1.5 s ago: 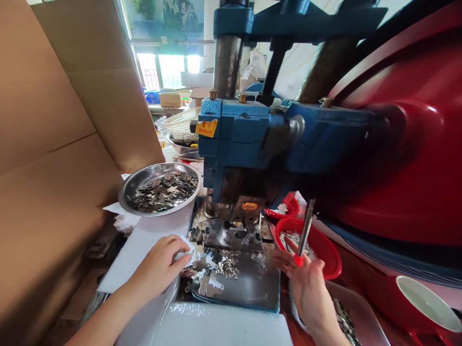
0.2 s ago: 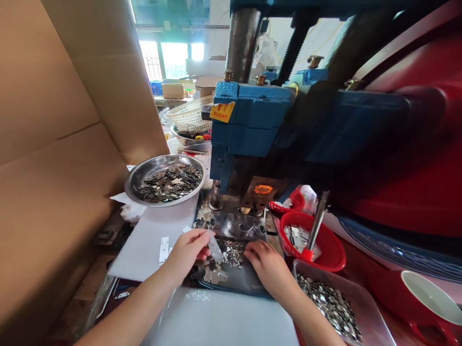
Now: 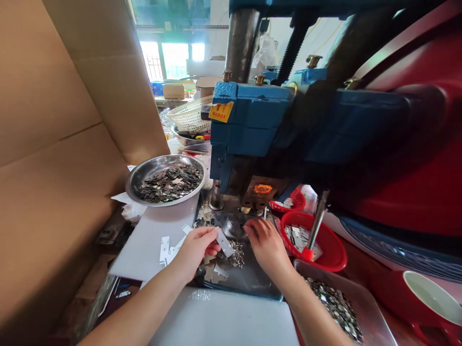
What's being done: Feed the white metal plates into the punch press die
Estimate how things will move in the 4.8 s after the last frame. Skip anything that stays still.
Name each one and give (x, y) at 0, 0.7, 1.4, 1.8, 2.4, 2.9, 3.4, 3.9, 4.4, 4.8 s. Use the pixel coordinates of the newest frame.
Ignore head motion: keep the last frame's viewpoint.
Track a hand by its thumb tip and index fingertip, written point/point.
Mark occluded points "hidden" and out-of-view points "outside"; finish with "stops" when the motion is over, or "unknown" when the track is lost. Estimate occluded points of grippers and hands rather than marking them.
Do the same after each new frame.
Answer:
white metal plate: (224, 242) (236, 242) (242, 215) stops
left hand: (219, 229)/(221, 231) (235, 236)/(237, 234) (235, 214)/(240, 210) (224, 228)/(226, 229) (217, 253)/(222, 254) (219, 253)/(228, 252) (218, 251)/(228, 249) (217, 250)/(226, 249) (218, 246)/(225, 245) (222, 226)/(228, 224)
right hand: (247, 226)/(243, 229) (244, 245)/(232, 243) (246, 214)/(244, 211) (257, 224)/(253, 222) (258, 242)/(253, 238) (251, 252)/(245, 246) (252, 249)/(246, 247) (264, 240)/(261, 235) (264, 237)/(260, 237) (246, 215)/(244, 217)

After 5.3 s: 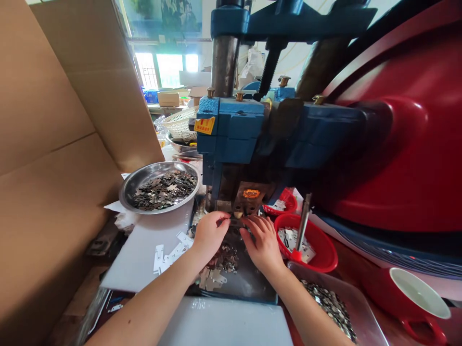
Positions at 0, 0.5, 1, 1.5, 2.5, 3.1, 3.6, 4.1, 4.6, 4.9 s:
white metal plate: hidden hidden hidden hidden (171, 266) (188, 255) (218, 253) (217, 252) (218, 254) (226, 244)
left hand: (227, 219)/(230, 217) (227, 218)/(229, 216) (224, 216)/(227, 211) (186, 240)/(190, 235) (170, 266)/(169, 268) (183, 258)/(181, 258) (215, 259)/(218, 240) (216, 254)/(219, 248) (214, 269)/(221, 246) (213, 240)/(218, 235)
right hand: (241, 229)/(238, 221) (238, 231)/(236, 222) (251, 231)/(247, 222) (313, 252)/(284, 233) (241, 260)/(235, 260) (241, 258)/(236, 260) (244, 256)/(239, 259) (242, 222)/(239, 226) (236, 249)/(223, 241) (240, 241)/(232, 240)

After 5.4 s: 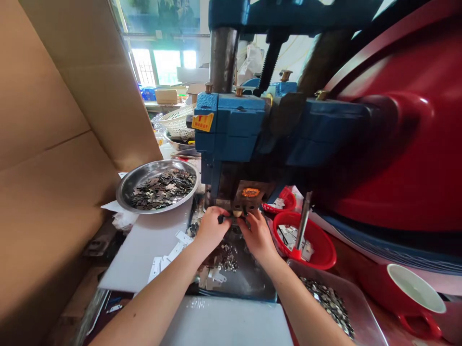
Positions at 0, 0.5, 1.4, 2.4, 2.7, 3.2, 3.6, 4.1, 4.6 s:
left hand: (228, 219)/(229, 215) (226, 219)/(229, 210) (218, 265)/(215, 269) (208, 250)/(215, 246) (213, 245)/(219, 244) (220, 222)/(224, 220) (226, 216)/(229, 215) (227, 217)/(230, 214) (208, 227)/(212, 222)
right hand: (240, 217)/(236, 215) (243, 218)/(240, 213) (254, 247)/(246, 239) (255, 246)/(250, 240) (251, 229)/(247, 230) (235, 230)/(231, 222) (239, 229)/(235, 220) (234, 229)/(233, 221) (301, 250)/(279, 234)

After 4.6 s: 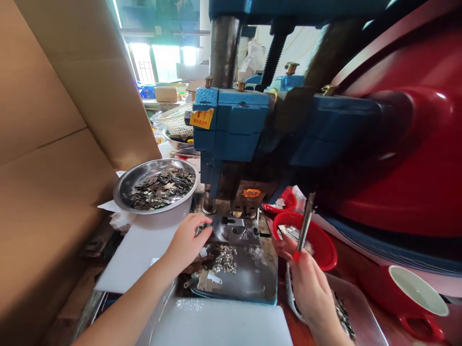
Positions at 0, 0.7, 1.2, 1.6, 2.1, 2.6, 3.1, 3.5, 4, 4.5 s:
white metal plate: (234, 222) (254, 220) hidden hidden hidden hidden hidden hidden hidden hidden
white metal plate: (150, 276) (147, 282) (208, 247) (216, 246) (218, 250) (232, 227) (235, 222) stops
left hand: (207, 227)/(211, 223) (157, 272)/(162, 255) (207, 246)/(210, 238) (212, 242)/(214, 235) (213, 248)/(217, 235) (226, 227)/(229, 222) (227, 217)/(231, 208) (203, 256)/(206, 247) (209, 246)/(215, 245) (217, 267)/(223, 267)
right hand: (303, 252)/(280, 235) (258, 217)/(257, 222) (240, 250)/(236, 253) (244, 234)/(239, 236) (236, 239)/(230, 230) (239, 228)/(237, 225) (240, 218)/(240, 213) (259, 235)/(255, 232) (253, 242)/(247, 239) (252, 244)/(249, 243)

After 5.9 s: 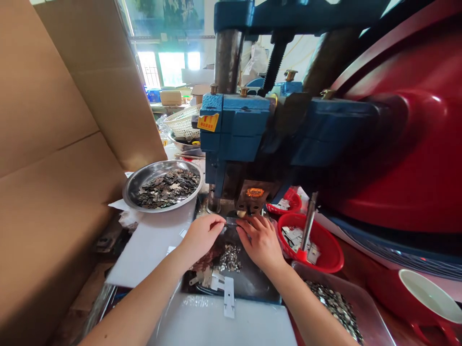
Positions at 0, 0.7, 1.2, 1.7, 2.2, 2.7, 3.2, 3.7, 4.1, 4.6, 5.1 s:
white metal plate: (234, 221) (234, 221) (234, 221) (234, 221) (234, 221) (234, 221) (234, 221) (234, 221) (234, 221) (234, 221) (288, 222)
left hand: (222, 223)/(227, 224) (232, 215)/(234, 215) (232, 217)/(236, 214) (232, 216)/(235, 214) (232, 216)/(236, 214) (232, 217)/(236, 215) (226, 214)/(228, 209) (224, 234)/(229, 225) (219, 231)/(224, 225) (180, 243)/(184, 237) (173, 263)/(173, 254)
right hand: (239, 229)/(235, 222) (242, 229)/(239, 221) (240, 229)/(240, 221) (242, 230)/(239, 220) (240, 229)/(237, 222) (242, 229)/(239, 223) (256, 231)/(253, 227) (321, 261)/(295, 250) (306, 261)/(291, 253) (271, 233)/(265, 229) (293, 228)/(289, 225)

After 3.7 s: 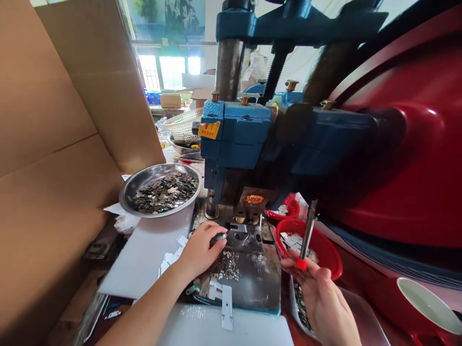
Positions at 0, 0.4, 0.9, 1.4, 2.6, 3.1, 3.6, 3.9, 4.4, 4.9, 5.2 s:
white metal plate: (237, 228) (237, 228) (237, 228) (288, 229) hidden hidden hidden hidden hidden hidden hidden
white metal plate: hidden hidden (178, 255) (175, 259) (223, 241) (232, 248) (227, 266) (233, 247) (238, 224) stops
left hand: (223, 240)/(228, 231) (218, 237)/(222, 231) (178, 250)/(181, 243) (170, 271)/(170, 261) (215, 249)/(220, 230) (224, 246)/(222, 236) (222, 241)/(236, 257) (233, 249)/(236, 243) (231, 224)/(235, 220) (218, 228)/(222, 227) (216, 269)/(218, 266)
right hand: (321, 270)/(294, 258) (306, 269)/(290, 261) (271, 240)/(265, 235) (293, 235)/(289, 231) (239, 223)/(238, 225) (244, 250)/(241, 258) (239, 258)/(231, 247) (244, 247)/(240, 245) (243, 224)/(240, 221) (257, 234)/(254, 229) (260, 252)/(254, 250)

